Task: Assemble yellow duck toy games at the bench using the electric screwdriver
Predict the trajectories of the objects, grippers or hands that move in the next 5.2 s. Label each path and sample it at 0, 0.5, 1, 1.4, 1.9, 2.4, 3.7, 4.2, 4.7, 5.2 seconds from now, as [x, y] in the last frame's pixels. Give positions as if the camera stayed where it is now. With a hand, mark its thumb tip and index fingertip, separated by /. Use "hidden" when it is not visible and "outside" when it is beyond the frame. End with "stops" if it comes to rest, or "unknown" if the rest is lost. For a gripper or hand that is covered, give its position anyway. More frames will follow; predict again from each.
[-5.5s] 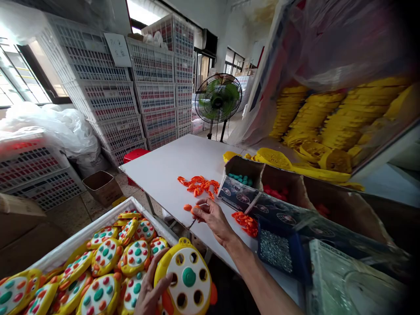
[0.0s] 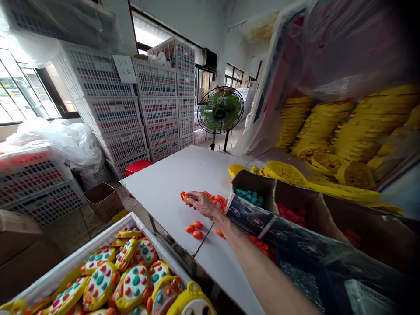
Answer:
small orange plastic piece: [185, 197] [194, 213] [199, 245] [199, 276] [202, 281] [204, 289] hidden hidden hidden hidden
right hand: [187, 198]/[184, 199] [198, 210]/[194, 206] [201, 245]/[194, 241] [199, 274]/[193, 271] [201, 291]/[197, 277] [203, 302]/[196, 288] outside/[226, 297] unknown

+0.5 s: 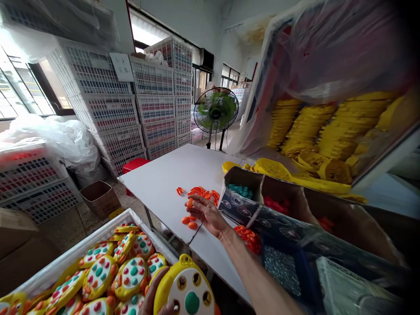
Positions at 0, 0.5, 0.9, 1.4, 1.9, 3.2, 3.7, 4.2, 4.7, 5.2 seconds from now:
yellow duck toy game: hidden [192, 302] [192, 305] [194, 308] [196, 311] [204, 298] [223, 304] [244, 311] outside outside
small orange plastic piece: [190, 204] [193, 230] [193, 255] [195, 259] [197, 265] hidden hidden hidden hidden hidden
right hand: [193, 201]/[189, 197] [195, 229]/[189, 227] [193, 253]/[188, 252] [195, 267]/[191, 257] [195, 275]/[190, 264] [225, 296]/[216, 272] unknown

